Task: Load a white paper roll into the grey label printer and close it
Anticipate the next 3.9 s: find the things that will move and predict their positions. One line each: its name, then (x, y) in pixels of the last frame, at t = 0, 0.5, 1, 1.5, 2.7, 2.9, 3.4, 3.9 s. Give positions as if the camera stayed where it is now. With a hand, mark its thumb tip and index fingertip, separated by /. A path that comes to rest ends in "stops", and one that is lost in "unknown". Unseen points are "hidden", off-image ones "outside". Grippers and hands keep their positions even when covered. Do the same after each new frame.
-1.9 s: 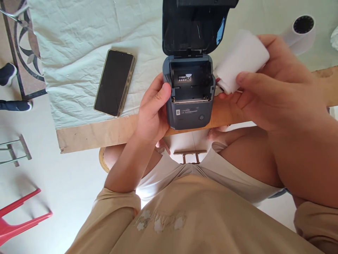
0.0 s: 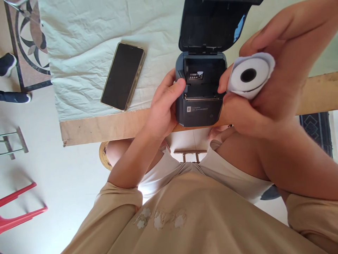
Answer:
grey label printer: (201, 79) (201, 79) (201, 79) (201, 80) (208, 75) (200, 79) (200, 83) (203, 88)
white paper roll with narrow core: hidden hidden hidden (211, 72) (206, 94) (201, 100) hidden hidden
left hand: (176, 64)/(192, 78) (187, 70)/(195, 75) (184, 70)/(195, 74) (186, 70)/(194, 74) (202, 106)/(192, 76) (198, 100)/(188, 75) (207, 35)/(187, 28) (194, 73)/(198, 70)

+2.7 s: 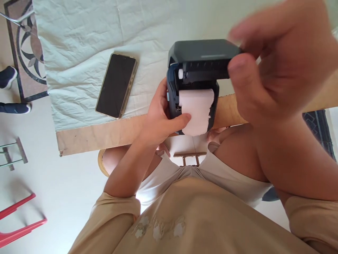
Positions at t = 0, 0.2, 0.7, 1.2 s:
grey label printer: (194, 83) (188, 87) (189, 90) (192, 95)
white paper roll with narrow core: (196, 101) (192, 107) hidden hidden
left hand: (192, 112)/(181, 84) (188, 106)/(178, 83) (189, 48)/(174, 39) (177, 84)/(185, 79)
right hand: (231, 60)/(204, 54) (208, 86)/(199, 88) (197, 108)/(195, 49) (192, 114)/(186, 62)

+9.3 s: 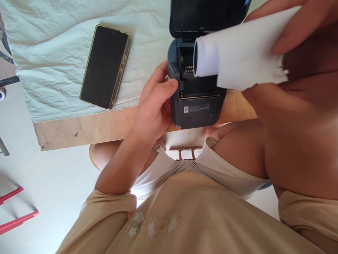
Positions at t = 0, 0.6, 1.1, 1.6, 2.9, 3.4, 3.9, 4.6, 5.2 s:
grey label printer: (198, 79) (198, 79) (197, 79) (198, 79) (201, 83) (194, 78) (203, 99) stops
white paper roll with wide core: hidden (219, 56) (213, 56) (207, 78) hidden hidden (244, 169) (203, 155) (194, 150)
left hand: (180, 55)/(188, 68) (177, 74)/(184, 65) (180, 67)/(183, 63) (175, 67)/(187, 69) (193, 77)/(197, 76) (174, 76)/(182, 61) (200, 154)/(209, 121) (206, 166)/(205, 143) (185, 160)/(186, 143)

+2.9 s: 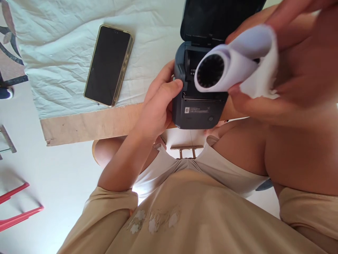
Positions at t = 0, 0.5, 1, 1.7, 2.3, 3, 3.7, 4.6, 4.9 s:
grey label printer: (201, 81) (194, 75) (203, 96) stops
white paper roll with wide core: hidden hidden (241, 161) (203, 151) (194, 148) (194, 143) (201, 140) (206, 135) (204, 132)
left hand: (191, 73)/(196, 72) (174, 73)/(182, 59) (197, 143)/(206, 114) (206, 162)/(205, 140) (186, 158)/(187, 140) (198, 148)/(195, 138) (206, 129)/(208, 134) (208, 135)/(205, 130) (202, 136)/(201, 126)

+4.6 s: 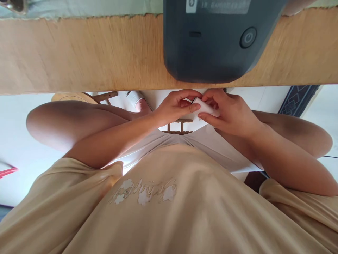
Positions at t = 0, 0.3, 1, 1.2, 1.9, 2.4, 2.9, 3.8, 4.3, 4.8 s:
grey label printer: (219, 35) (219, 35) (219, 35) (219, 35) (219, 35) (219, 35) (219, 35) (219, 35) outside outside
left hand: (209, 109)/(203, 102) (200, 109)/(199, 97) (196, 127)/(205, 98) (197, 125)/(203, 100) (196, 122)/(201, 96) (206, 123)/(206, 105) (192, 84)/(202, 117) unknown
right hand: (199, 115)/(201, 102) (201, 114)/(200, 99) (205, 110)/(198, 96) (204, 111)/(198, 98) unknown

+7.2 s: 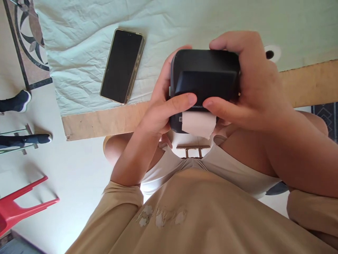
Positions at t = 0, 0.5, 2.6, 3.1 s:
grey label printer: (203, 88) (211, 82) (207, 76) (198, 72)
white paper roll with wide core: hidden hidden (212, 89) outside
left hand: (180, 89)/(188, 40) (183, 60)/(203, 31) (191, 74)/(201, 62) (182, 70)/(195, 61)
right hand: (197, 102)/(193, 59) (210, 91)/(207, 53) (213, 100)/(214, 71) (309, 42)/outside

